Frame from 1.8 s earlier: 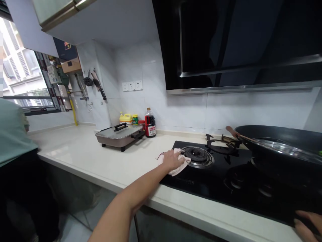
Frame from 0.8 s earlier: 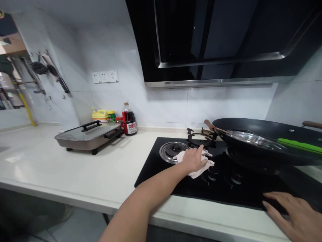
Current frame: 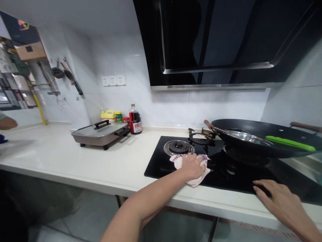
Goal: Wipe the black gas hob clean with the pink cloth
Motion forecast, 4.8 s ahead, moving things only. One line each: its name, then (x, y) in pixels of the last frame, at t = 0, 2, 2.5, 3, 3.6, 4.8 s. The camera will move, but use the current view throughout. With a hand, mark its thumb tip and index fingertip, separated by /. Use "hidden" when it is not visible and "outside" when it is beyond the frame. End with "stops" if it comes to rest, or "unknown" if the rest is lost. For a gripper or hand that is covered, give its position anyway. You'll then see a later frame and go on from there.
pink cloth: (192, 171) (218, 201) (160, 192) (109, 187) (170, 194) (168, 199)
left hand: (206, 165)/(202, 162) (245, 223)/(231, 199) (163, 214)/(163, 190) (105, 196)/(112, 175) (174, 215)/(182, 189) (161, 170)/(159, 168)

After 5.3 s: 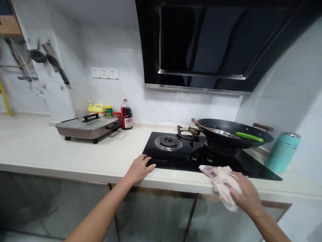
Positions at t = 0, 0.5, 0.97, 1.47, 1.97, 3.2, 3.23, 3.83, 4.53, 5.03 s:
pink cloth: (223, 184) (208, 179) (194, 174) (198, 161) (200, 151) (238, 164) (238, 165) (204, 170) (230, 173) (217, 158)

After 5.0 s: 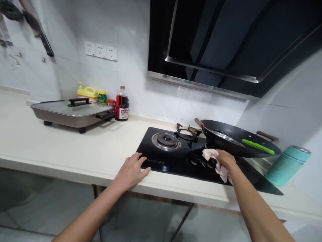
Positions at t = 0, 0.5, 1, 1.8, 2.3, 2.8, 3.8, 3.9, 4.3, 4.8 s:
pink cloth: (216, 163) (203, 156) (201, 155) (207, 166) (235, 181) (235, 176) (195, 177) (206, 178) (232, 173) (262, 188)
right hand: (212, 155)/(212, 155) (201, 160)/(196, 155) (205, 167)/(201, 162) (215, 181)/(203, 173) (241, 191)/(236, 186) (230, 170)/(234, 167) (194, 175)/(192, 169) (206, 175)/(205, 171) (232, 170)/(235, 168) (263, 184)/(273, 191)

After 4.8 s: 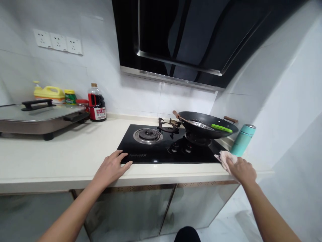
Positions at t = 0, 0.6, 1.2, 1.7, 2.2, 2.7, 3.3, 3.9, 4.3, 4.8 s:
pink cloth: (227, 161) (162, 167) (190, 168) (220, 163) (216, 167) (157, 173) (147, 180) (226, 179) (201, 161) (165, 165)
left hand: (130, 161)/(126, 154) (130, 161)/(126, 154) (129, 161)/(127, 155) (129, 161)/(126, 155) (130, 161)/(127, 155) (128, 158)/(129, 157) (125, 154)/(126, 155) (127, 155)/(127, 157) (130, 158)/(127, 157) (130, 160)/(128, 157)
right hand: (227, 158)/(235, 162) (161, 165)/(165, 162) (192, 155)/(188, 158) (230, 149)/(233, 149) (208, 159)/(212, 154) (154, 169)/(150, 163) (148, 182)/(141, 174) (223, 174)/(217, 163) (199, 157)/(199, 153) (162, 158)/(162, 153)

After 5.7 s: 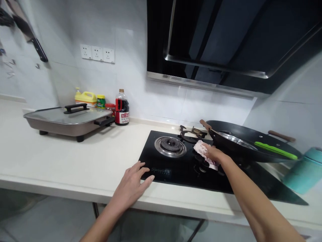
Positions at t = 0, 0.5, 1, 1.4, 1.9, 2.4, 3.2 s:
pink cloth: (205, 154) (211, 160) (203, 154) (188, 153) (174, 166) (221, 190) (216, 159)
right hand: (203, 154)/(202, 145) (216, 173)/(205, 152) (201, 160)/(200, 147) (185, 160)/(186, 150) (168, 172)/(171, 164) (223, 194)/(219, 185) (212, 157)/(208, 155)

